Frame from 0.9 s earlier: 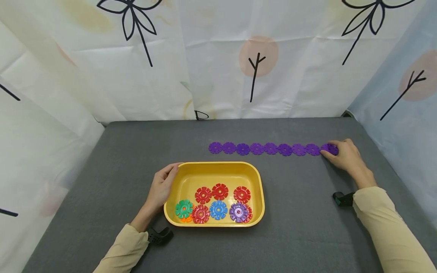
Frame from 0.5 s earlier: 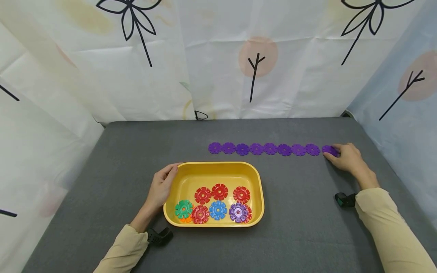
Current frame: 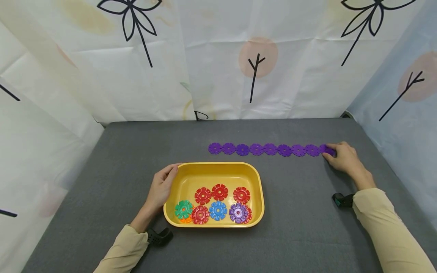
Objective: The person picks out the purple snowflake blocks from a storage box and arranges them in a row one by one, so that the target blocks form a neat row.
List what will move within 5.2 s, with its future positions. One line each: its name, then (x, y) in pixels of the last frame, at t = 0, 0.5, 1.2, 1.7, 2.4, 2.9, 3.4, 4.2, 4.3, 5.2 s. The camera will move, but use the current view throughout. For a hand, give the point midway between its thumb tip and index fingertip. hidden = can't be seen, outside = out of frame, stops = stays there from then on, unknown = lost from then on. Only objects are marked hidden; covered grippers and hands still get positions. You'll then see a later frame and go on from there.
purple snowflake block: (238, 213) (238, 213) (238, 213) (238, 213) (238, 213) (234, 208) (233, 209) (232, 198) (233, 196) (261, 160)
right hand: (327, 149) (324, 149) (276, 150) (245, 178) (231, 220) (229, 214) (229, 214) (226, 203) (227, 200) (257, 162)

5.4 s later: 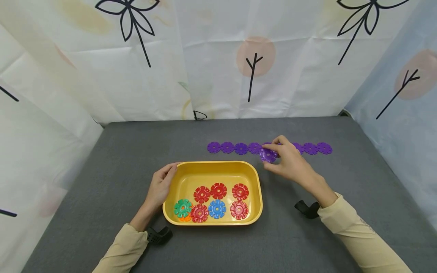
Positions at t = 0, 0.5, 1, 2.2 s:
purple snowflake block: (268, 154) (288, 149) (320, 144) (343, 149)
right hand: (264, 156) (283, 148) (316, 144) (347, 150)

